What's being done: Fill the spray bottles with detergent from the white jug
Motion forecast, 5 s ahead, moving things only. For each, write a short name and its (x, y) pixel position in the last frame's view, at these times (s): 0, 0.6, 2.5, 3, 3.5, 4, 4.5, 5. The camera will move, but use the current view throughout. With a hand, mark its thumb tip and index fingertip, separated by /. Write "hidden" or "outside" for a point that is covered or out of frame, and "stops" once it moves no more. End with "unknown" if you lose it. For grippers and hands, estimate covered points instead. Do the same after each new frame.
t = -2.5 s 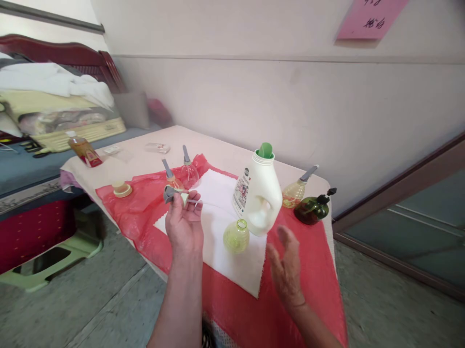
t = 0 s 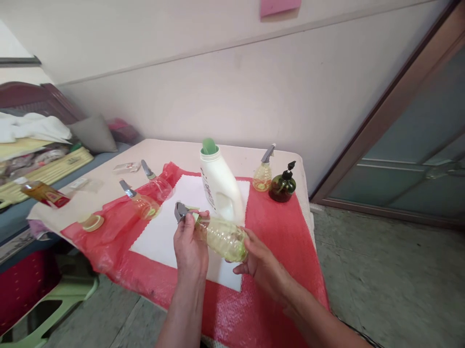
ribbed yellow spray bottle: (224, 240) (224, 238) hidden (261, 194) stops
grey and pale yellow spray head: (185, 213) (187, 211) hidden (267, 170) stops
smooth yellow spray bottle: (146, 207) (146, 207) (146, 207) (146, 207) (142, 213) (203, 228) (223, 242) (222, 242)
grey and peach spray head: (127, 189) (127, 189) (127, 189) (127, 189) (122, 197) (190, 220) (186, 213) (178, 213)
left hand: (190, 213)/(196, 213) (191, 212)/(197, 212) (186, 215)/(190, 213) (124, 225)/(132, 223) (92, 238)/(99, 236) (191, 247)/(187, 211) (201, 233)/(203, 210) (183, 221)/(187, 212)

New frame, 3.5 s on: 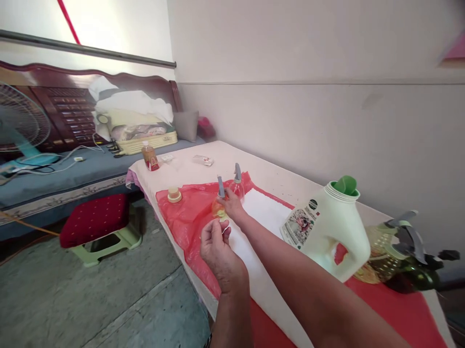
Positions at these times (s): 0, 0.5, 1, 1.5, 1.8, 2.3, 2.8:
smooth yellow spray bottle: (221, 208) (308, 268) (333, 303) (337, 304) (332, 304) (328, 325) (300, 290)
grey and peach spray head: (221, 188) (335, 265) (329, 253) (341, 254) (326, 248) (356, 269) (246, 236)
left hand: (216, 221)/(217, 221) (341, 303)/(327, 250) (379, 302)/(357, 263) (347, 268)/(335, 254) (327, 253)/(327, 250) (365, 285)/(357, 278) (245, 229)/(250, 231)
right hand: (217, 193)/(218, 191) (331, 280)/(321, 253) (396, 326)/(346, 303) outside/(367, 300) outside/(432, 339) outside/(351, 291) (313, 313)/(327, 278)

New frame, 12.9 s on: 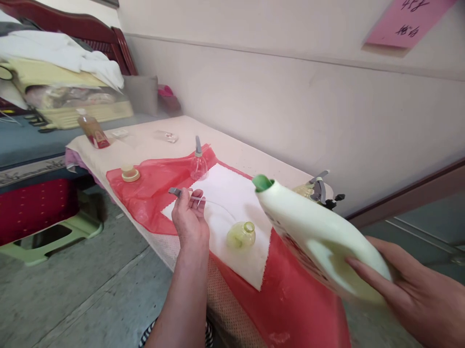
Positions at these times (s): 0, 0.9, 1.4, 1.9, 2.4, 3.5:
white detergent jug with green spout: (324, 242) (253, 175) stops
smooth yellow spray bottle: (240, 237) (240, 237) (250, 235) (282, 236) (282, 250) (274, 242)
grey and peach spray head: (181, 193) (199, 190) (259, 203) (268, 204) (269, 205) (260, 203)
left hand: (185, 188)/(189, 191) (203, 187)/(207, 189) (269, 211)/(266, 211) (278, 210)/(277, 210) (278, 210)/(276, 212) (268, 206)/(265, 211)
right hand: (345, 260)/(351, 245) (270, 235)/(273, 220) (245, 245)/(254, 220) (272, 248)/(290, 226) (298, 241)/(280, 233) (293, 236)/(269, 244)

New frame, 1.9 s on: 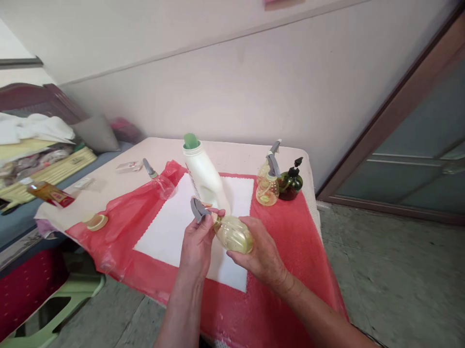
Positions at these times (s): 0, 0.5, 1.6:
smooth yellow spray bottle: (235, 235) (234, 251) (229, 243)
right hand: (231, 250)/(239, 220) (240, 238)/(232, 232) (245, 230)/(227, 247)

